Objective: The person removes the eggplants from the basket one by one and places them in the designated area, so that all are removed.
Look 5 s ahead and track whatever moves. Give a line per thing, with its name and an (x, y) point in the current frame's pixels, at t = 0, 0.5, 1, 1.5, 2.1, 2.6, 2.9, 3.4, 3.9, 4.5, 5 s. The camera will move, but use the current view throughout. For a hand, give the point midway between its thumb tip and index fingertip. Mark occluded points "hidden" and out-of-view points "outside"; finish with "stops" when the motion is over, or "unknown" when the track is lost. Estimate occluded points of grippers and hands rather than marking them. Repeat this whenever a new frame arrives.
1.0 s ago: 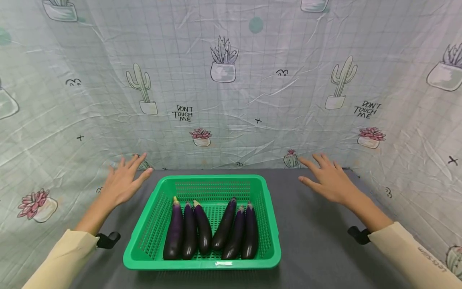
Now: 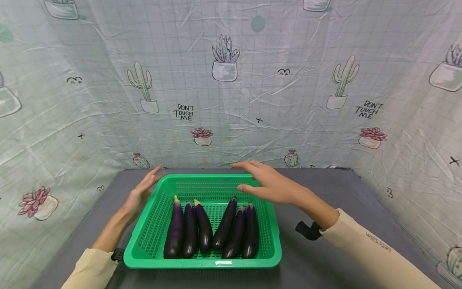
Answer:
dark purple eggplant: (175, 230) (175, 230) (175, 230) (175, 230) (172, 231) (166, 232) (167, 230) (171, 224) (171, 217) (177, 213) (193, 205)
left hand: (155, 171) (158, 175) (160, 178) stops
right hand: (232, 178) (202, 185) (174, 198) (168, 209) (163, 217) (158, 224) (158, 224) (159, 218) (160, 210) (167, 205) (183, 194)

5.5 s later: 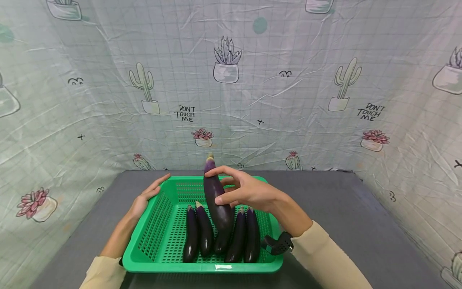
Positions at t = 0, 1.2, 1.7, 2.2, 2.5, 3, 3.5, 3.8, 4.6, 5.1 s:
dark purple eggplant: (216, 196) (268, 184) (289, 181) (293, 183) (295, 185) (296, 187) (294, 190) (294, 192) (293, 197) (293, 197)
right hand: (209, 188) (264, 174) (286, 171) (290, 173) (291, 175) (292, 179) (290, 183) (289, 185) (289, 189) (289, 190)

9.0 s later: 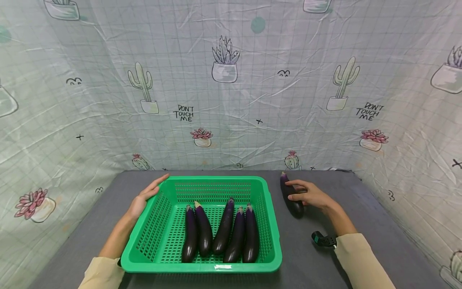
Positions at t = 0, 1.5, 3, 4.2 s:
right hand: (286, 191) (285, 174) (183, 197) (173, 216)

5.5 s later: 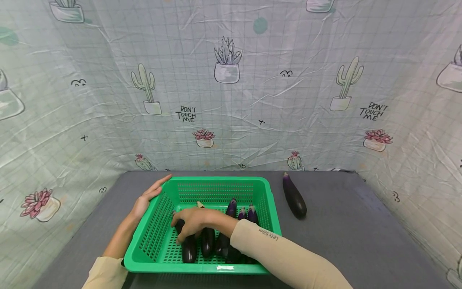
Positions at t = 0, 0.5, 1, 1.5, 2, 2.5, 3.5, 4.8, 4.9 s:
dark purple eggplant: (187, 238) (186, 237) (183, 230) (183, 223) (184, 212) (191, 198) (251, 176) (312, 172) (313, 174)
right hand: (170, 237) (172, 238) (175, 226) (174, 219) (175, 207) (185, 193) (250, 173) (308, 165) (309, 166)

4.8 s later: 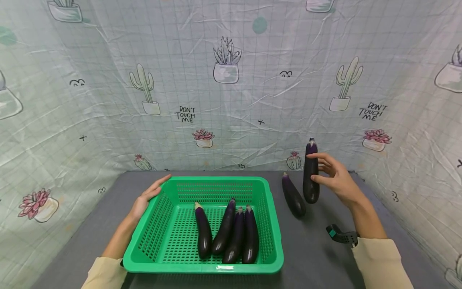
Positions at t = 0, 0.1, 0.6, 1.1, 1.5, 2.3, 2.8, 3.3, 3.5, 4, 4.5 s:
dark purple eggplant: (311, 173) (312, 174) (313, 181) (314, 187) (311, 191) (308, 193) stops
right hand: (307, 165) (308, 166) (308, 173) (307, 181) (304, 183) (301, 182) (300, 186) stops

